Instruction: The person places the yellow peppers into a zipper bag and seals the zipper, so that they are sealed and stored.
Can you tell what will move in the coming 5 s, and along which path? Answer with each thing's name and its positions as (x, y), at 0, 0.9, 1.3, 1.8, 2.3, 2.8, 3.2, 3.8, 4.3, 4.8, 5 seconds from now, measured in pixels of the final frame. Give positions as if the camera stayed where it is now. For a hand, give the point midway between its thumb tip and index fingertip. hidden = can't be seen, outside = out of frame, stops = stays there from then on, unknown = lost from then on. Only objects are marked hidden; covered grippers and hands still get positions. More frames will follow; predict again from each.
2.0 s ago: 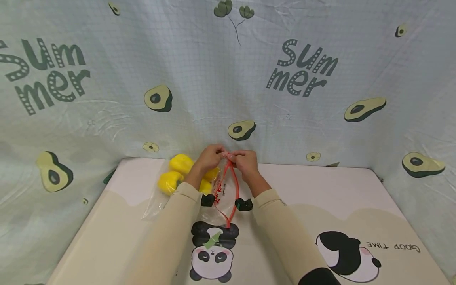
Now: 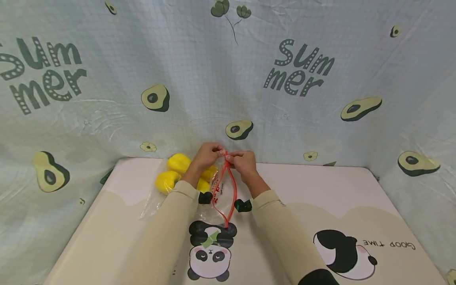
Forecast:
right hand: (224, 156) (224, 158) (224, 159) (223, 160) (223, 162) (223, 163) (223, 164) (224, 166) stops

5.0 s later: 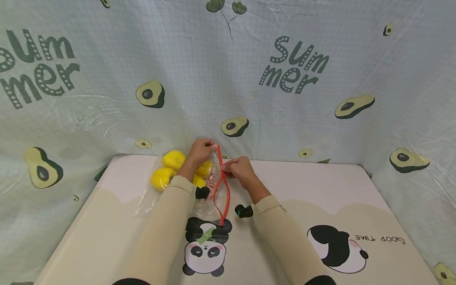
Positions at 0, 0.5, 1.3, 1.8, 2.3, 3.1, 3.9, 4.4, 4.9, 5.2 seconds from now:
right hand: (219, 167) (220, 168) (220, 171) (220, 172) (221, 173) (220, 175) (221, 176) stops

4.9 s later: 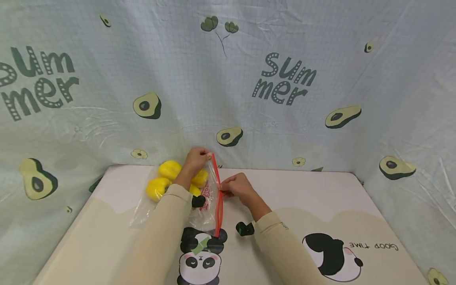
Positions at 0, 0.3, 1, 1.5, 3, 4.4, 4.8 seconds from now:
right hand: (217, 186) (217, 187) (217, 190) (217, 191) (217, 196) (217, 201) (217, 202)

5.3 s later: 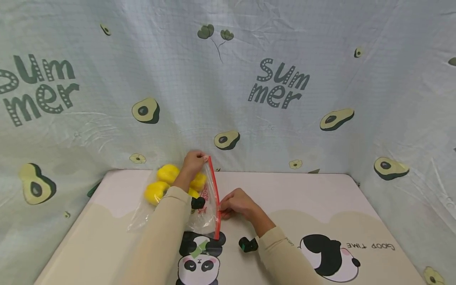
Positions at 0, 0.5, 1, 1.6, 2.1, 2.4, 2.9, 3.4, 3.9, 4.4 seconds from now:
right hand: (216, 208) (215, 212) (215, 214) (215, 217) (215, 220) (216, 221) (216, 223) (217, 226) (218, 229) unknown

